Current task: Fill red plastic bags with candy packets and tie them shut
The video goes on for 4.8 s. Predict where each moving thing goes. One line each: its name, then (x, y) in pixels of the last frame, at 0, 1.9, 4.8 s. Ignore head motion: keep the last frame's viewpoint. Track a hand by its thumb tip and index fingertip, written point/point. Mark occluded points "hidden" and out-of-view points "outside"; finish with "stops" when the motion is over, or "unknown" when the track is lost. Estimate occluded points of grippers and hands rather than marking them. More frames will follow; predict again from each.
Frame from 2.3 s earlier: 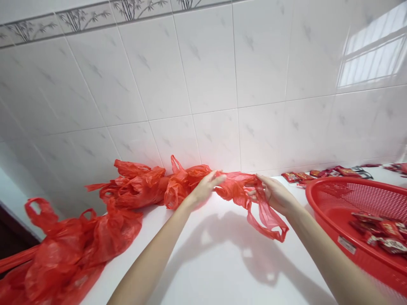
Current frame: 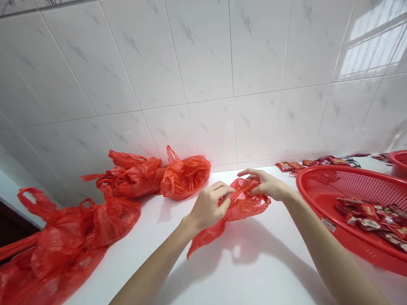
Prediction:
red plastic bag: (235, 206) (229, 227) (226, 229)
left hand: (227, 194)/(237, 195) (203, 245)/(202, 245) unknown
right hand: (253, 195)/(239, 178) (254, 226)/(244, 221) unknown

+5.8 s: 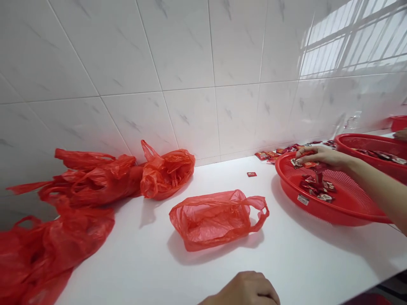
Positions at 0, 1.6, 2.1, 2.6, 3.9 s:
red plastic bag: (214, 219) hidden (207, 200) (211, 218) (220, 224)
handful of red candy packets: (298, 162) (206, 219) stops
left hand: outside (241, 297)/(244, 289) (177, 219)/(181, 222) unknown

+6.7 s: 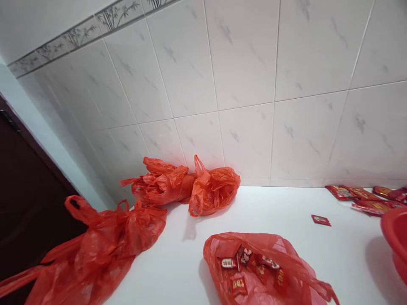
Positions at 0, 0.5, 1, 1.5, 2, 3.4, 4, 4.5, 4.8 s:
red plastic bag: (261, 271) (261, 271) (261, 271) (263, 272) (268, 264) (254, 247) (267, 268) (274, 278) (269, 278)

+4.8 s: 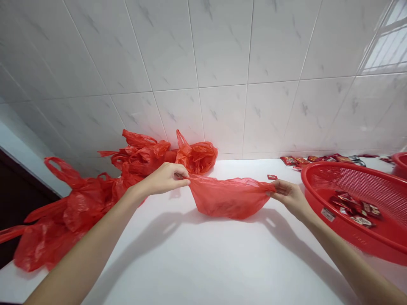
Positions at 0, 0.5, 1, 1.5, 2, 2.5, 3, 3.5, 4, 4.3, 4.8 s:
red plastic bag: (229, 197) (226, 192) (228, 195) (222, 194) (222, 195) (222, 200) (223, 186) (224, 187) (226, 194) (221, 192) (222, 190)
left hand: (191, 183)/(186, 185) (197, 178)/(196, 169) (205, 180)/(206, 178) (202, 176)/(207, 178) (221, 173)/(228, 183) (229, 184)/(238, 185) (210, 167)/(219, 169) (203, 161)/(206, 163) (205, 187)/(204, 187) (206, 171)/(204, 172) (196, 162)/(196, 161)
right hand: (264, 191)/(268, 189) (267, 176)/(267, 168) (266, 184)/(258, 179) (241, 169)/(241, 178) (238, 165)/(234, 174) (235, 166)/(225, 174) (245, 157)/(243, 161) (246, 157)/(248, 162) (242, 159)/(241, 162) (237, 162)/(237, 168) (238, 162)/(240, 169)

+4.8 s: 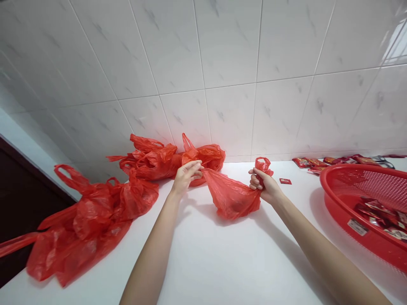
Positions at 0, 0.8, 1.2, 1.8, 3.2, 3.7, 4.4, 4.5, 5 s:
red plastic bag: (233, 197) (240, 213) (239, 216) (231, 210) (233, 212) (233, 213) (233, 208) (232, 208) (227, 208)
left hand: (205, 167)/(205, 164) (240, 187)/(244, 190) (236, 184)/(229, 195) (229, 182)/(224, 182) (234, 199)/(239, 186) (226, 191)/(233, 195) (227, 189)/(220, 191) (226, 188)/(219, 191) (226, 181)/(219, 189)
right hand: (250, 166)/(252, 173) (233, 197)/(240, 197) (237, 202)/(242, 199) (229, 193)/(228, 196) (231, 181)/(234, 184) (231, 186)/(239, 195) (235, 194)/(238, 191) (234, 191)/(234, 187) (232, 186)/(229, 191)

